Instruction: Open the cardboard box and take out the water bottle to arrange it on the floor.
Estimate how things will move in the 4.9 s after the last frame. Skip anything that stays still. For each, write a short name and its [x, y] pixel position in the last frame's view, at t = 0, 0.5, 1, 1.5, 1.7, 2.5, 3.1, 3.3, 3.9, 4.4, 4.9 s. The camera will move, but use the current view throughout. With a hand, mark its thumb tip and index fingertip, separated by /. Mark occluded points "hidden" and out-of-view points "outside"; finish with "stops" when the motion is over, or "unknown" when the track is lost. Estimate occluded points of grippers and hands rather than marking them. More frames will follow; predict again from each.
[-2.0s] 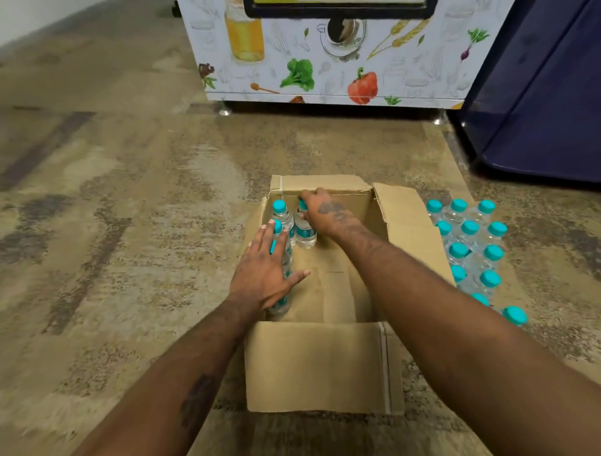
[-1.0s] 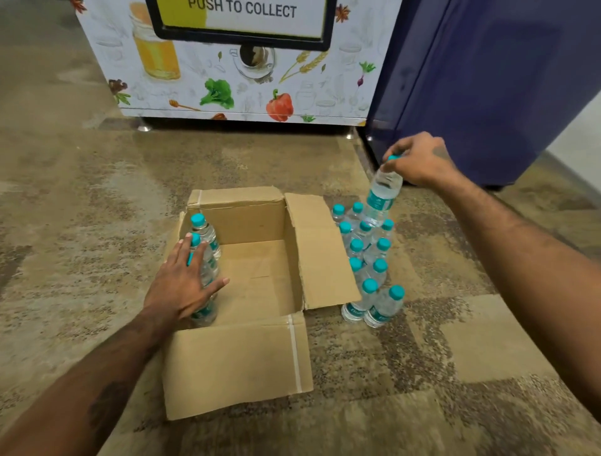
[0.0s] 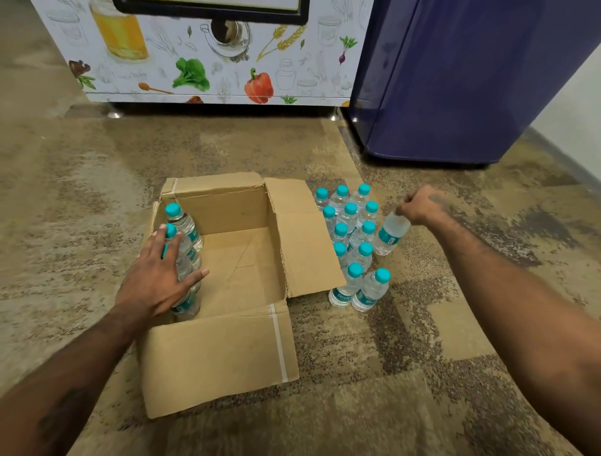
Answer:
teal-capped water bottle: [392, 231] [380, 240] stops
teal-capped water bottle: [186, 302] [186, 302] [186, 302] [171, 288] [184, 276] [405, 225] [379, 262] [386, 260] stops
teal-capped water bottle: [186, 273] [186, 273] [186, 273] [186, 273] [186, 273] [186, 273] [186, 273] [186, 273] [171, 272] [206, 245] [415, 233]
left hand: [206, 266]/[178, 229] [206, 267]/[171, 228] [188, 294]/[158, 248] [196, 309]/[154, 248] [203, 302]/[167, 242] [210, 285]/[177, 242] [199, 280]/[151, 244] [200, 278]/[152, 244] [204, 285]/[149, 247] [209, 284]/[159, 241] [214, 280]/[167, 243]
right hand: [394, 210]/[400, 208] [381, 218]/[393, 214] [168, 281]/[158, 261] [157, 277]/[158, 253] [169, 262]/[174, 243] [402, 194]/[412, 192] [378, 257]/[384, 253] [376, 227]/[386, 225] [169, 259]/[161, 242] [196, 228]/[207, 216] [408, 193]/[428, 201]

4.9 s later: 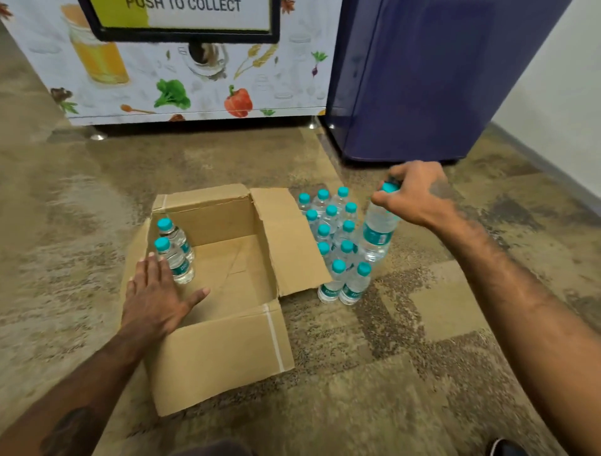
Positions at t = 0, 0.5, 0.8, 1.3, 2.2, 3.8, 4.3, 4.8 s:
teal-capped water bottle: [378, 226] [385, 276] [382, 281] [387, 279] stops
teal-capped water bottle: [175, 260] [175, 260] [175, 260] [175, 260] [182, 266] [327, 298] stops
teal-capped water bottle: [176, 238] [176, 238] [176, 238] [176, 238] [176, 238] [176, 238] [182, 241] [188, 244]
left hand: [207, 286]/[160, 256] [204, 288]/[158, 257] [203, 287]/[157, 255] [203, 285]/[159, 254] [206, 287]/[167, 262] [205, 285]/[168, 256] [208, 286]/[171, 257] [209, 288]/[173, 258]
right hand: [372, 192]/[391, 197] [384, 260]/[395, 258] [380, 268]/[390, 264] [239, 223]/[237, 215] [189, 257]/[183, 248] [254, 242]/[265, 233] unknown

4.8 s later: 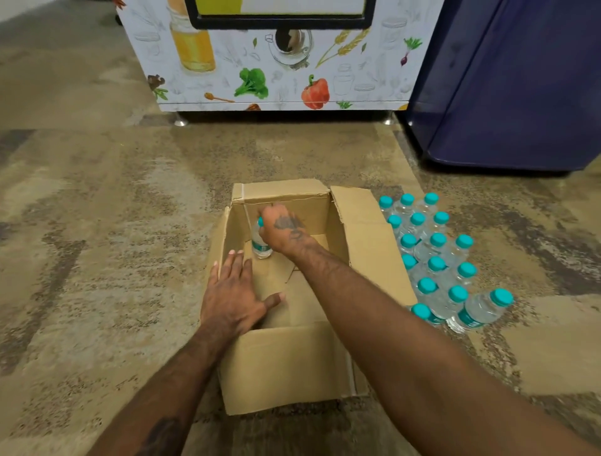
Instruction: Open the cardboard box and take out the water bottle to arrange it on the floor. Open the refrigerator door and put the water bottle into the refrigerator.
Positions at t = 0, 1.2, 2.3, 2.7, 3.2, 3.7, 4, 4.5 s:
open cardboard box: [293, 290] [293, 290] [287, 286] [262, 288] [288, 280] stops
teal-capped water bottle: [261, 239] [467, 316] [442, 328] stops
left hand: [283, 290]/[248, 252] [382, 334]/[367, 269] [230, 299]/[204, 260] [201, 301]/[184, 267] [270, 263]/[235, 223] [453, 54]/outside unknown
right hand: [261, 226]/[265, 217] [473, 297]/[480, 291] [339, 276]/[358, 266] [330, 286]/[334, 279] [343, 260]/[353, 241] [549, 39]/[541, 25] unknown

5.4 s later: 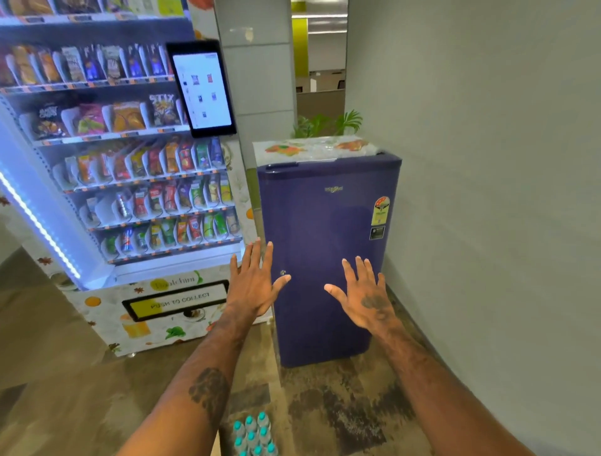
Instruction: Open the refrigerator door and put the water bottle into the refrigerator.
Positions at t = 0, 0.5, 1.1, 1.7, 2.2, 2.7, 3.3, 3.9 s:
purple refrigerator door: [327, 263] [327, 263] [327, 263] [330, 256] [332, 263] [354, 270] [415, 286] [434, 274]
left hand: [288, 272]/[267, 242] [289, 210]/[272, 191] [295, 161]/[279, 150] [294, 162]/[281, 162] [304, 177]/[288, 175] [347, 206]/[329, 204] [426, 184]/[435, 172] [482, 179]/[475, 167]
right hand: [329, 285]/[347, 259] [326, 213]/[340, 199] [315, 160]/[322, 153] [313, 161]/[319, 161] [323, 168]/[325, 166] [360, 180]/[353, 175] [429, 196]/[437, 180] [486, 180]/[497, 171]

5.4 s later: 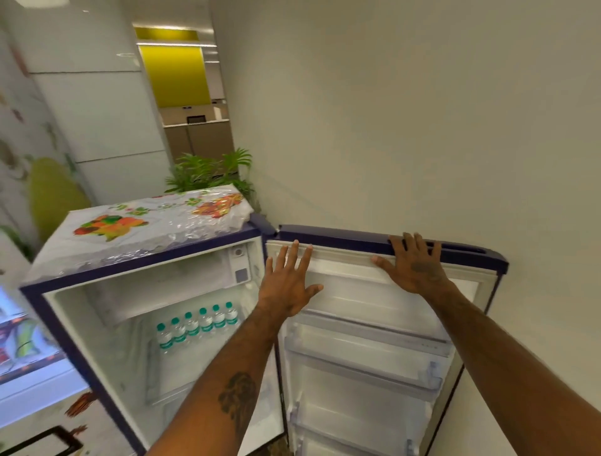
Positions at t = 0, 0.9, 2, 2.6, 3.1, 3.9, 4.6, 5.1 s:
purple refrigerator door: [371, 348] [349, 341] [349, 341] hidden hidden hidden hidden hidden
small Bisleri water bottle: [164, 338] [164, 338] [164, 338] [164, 338] [166, 345] [165, 378] [162, 385] [159, 387]
small Bisleri water bottle: [178, 332] [178, 332] [178, 332] [178, 332] [179, 338] [184, 368] [178, 377] [178, 374]
left hand: [321, 282]/[308, 244] [143, 326]/[127, 295] [160, 341]/[147, 323] [166, 335]/[162, 319] [163, 331]/[163, 318] [163, 356]/[161, 347] [160, 367]/[160, 356] [179, 380]/[171, 370]
right hand: [376, 254]/[391, 239] [173, 316]/[195, 283] [165, 335]/[174, 313] [179, 321]/[177, 306] [172, 327]/[172, 315] [175, 353]/[174, 344] [171, 362]/[170, 352] [177, 347]/[176, 340]

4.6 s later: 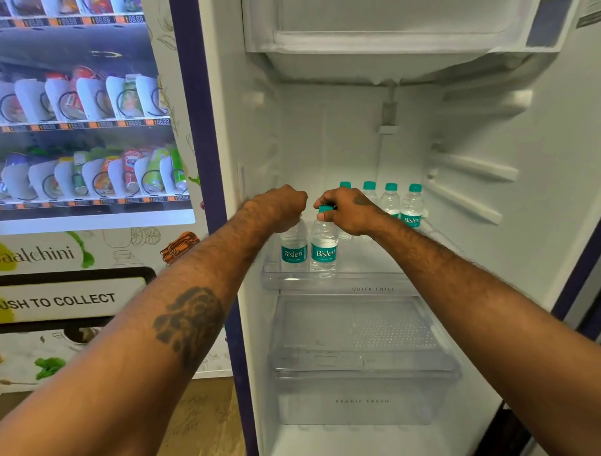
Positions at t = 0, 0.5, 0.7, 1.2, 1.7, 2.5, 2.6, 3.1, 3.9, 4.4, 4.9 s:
small Bisleri water bottle: [294, 248] [295, 233] stops
small Bisleri water bottle: [345, 202] [345, 202] [345, 202] [344, 210] [342, 209] [350, 241] stops
small Bisleri water bottle: [369, 202] [369, 202] [369, 202] [369, 202] [369, 202] [369, 202] [369, 202] [369, 202] [370, 214] [378, 237] [380, 240]
left hand: [297, 219]/[299, 205] [330, 243]/[318, 224] [333, 270]/[311, 229] [332, 267]/[314, 226] [332, 268]/[312, 226] [332, 269]/[311, 227] [333, 269]/[311, 227] [333, 268]/[312, 227] [332, 269]/[310, 230] [333, 269]/[312, 227] [333, 267]/[312, 225]
right hand: [317, 216]/[316, 205] [336, 188]/[333, 184] [349, 182]/[348, 176] [333, 192]/[338, 178] [343, 185]/[345, 175] [349, 216]/[345, 204] [350, 216]/[346, 204] [364, 174]/[362, 174] [369, 187]/[369, 180] [375, 210]/[371, 199] [375, 211]/[371, 201]

